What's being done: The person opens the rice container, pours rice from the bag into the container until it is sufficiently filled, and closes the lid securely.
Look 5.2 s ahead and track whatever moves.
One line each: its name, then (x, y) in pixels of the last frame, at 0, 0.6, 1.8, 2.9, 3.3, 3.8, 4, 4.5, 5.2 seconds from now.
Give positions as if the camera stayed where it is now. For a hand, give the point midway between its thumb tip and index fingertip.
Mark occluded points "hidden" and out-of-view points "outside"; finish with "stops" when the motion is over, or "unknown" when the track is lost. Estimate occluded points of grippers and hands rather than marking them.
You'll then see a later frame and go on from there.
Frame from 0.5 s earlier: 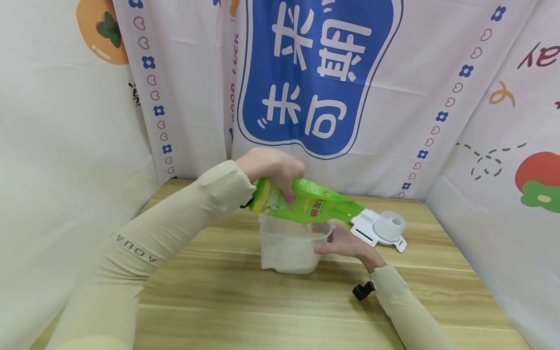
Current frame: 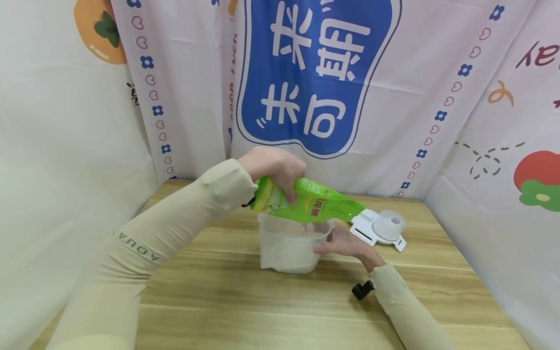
left hand: (285, 197) (287, 197) (289, 195) (291, 195) (292, 196) (292, 195) (293, 194) (295, 193) (288, 182)

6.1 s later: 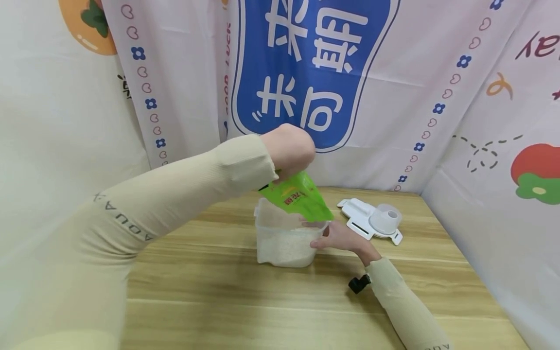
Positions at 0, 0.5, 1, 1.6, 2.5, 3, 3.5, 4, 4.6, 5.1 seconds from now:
green rice bag: (297, 193) (281, 185) (271, 189) (258, 181) (244, 180) (236, 191) (221, 200) (211, 214) (206, 221) (205, 222)
left hand: (273, 174) (264, 179) (255, 189) (248, 182) (232, 180) (223, 188) (208, 201) (197, 211) (190, 217) (191, 216)

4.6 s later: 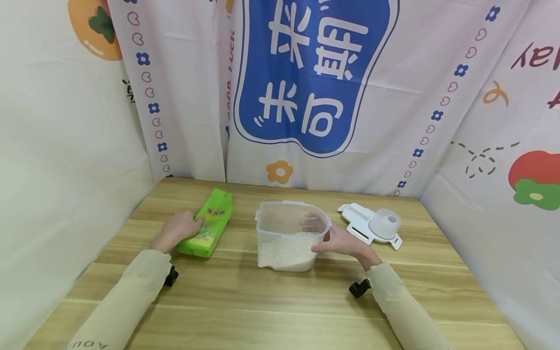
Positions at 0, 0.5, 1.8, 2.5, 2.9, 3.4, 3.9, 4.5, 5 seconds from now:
left hand: (192, 220) (193, 219) (252, 214) (260, 222) stops

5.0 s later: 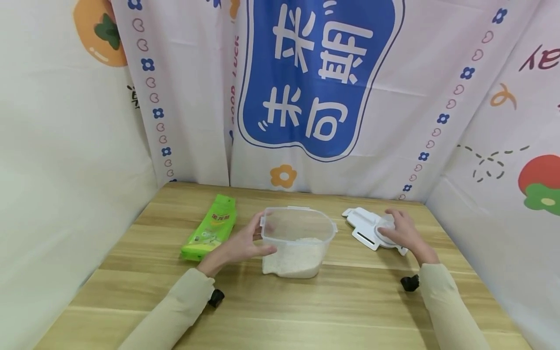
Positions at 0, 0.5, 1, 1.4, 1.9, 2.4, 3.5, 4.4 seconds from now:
clear plastic rice container: (296, 243) (296, 244) (296, 244) (296, 244) (296, 244) (295, 244) (293, 256) (293, 258)
white lid with measuring cup: (374, 229) (374, 228) (372, 223) (370, 212) (364, 204) (347, 201) (309, 217) (302, 218)
right hand: (374, 219) (375, 222) (377, 215) (378, 205) (376, 195) (364, 193) (323, 207) (314, 211)

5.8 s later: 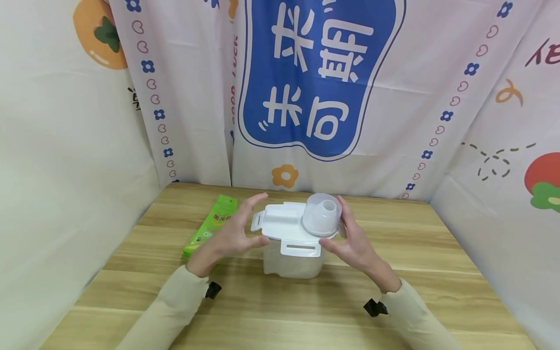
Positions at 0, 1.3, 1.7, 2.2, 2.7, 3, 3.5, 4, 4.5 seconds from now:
left hand: (263, 217) (277, 229) stops

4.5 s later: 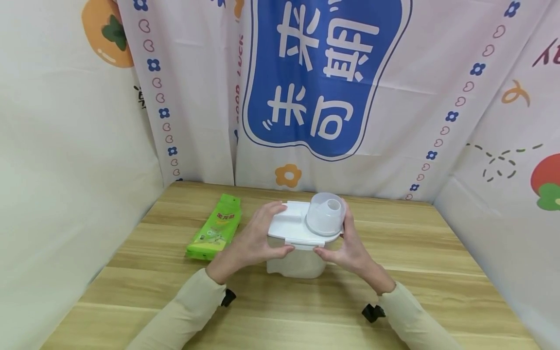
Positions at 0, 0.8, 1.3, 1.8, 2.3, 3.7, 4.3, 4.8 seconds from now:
left hand: (282, 228) (282, 227) (281, 228) (279, 224) (275, 221) (287, 224) (294, 233) (293, 233)
right hand: (318, 224) (318, 223) (319, 222) (317, 220) (317, 224) (310, 234) stops

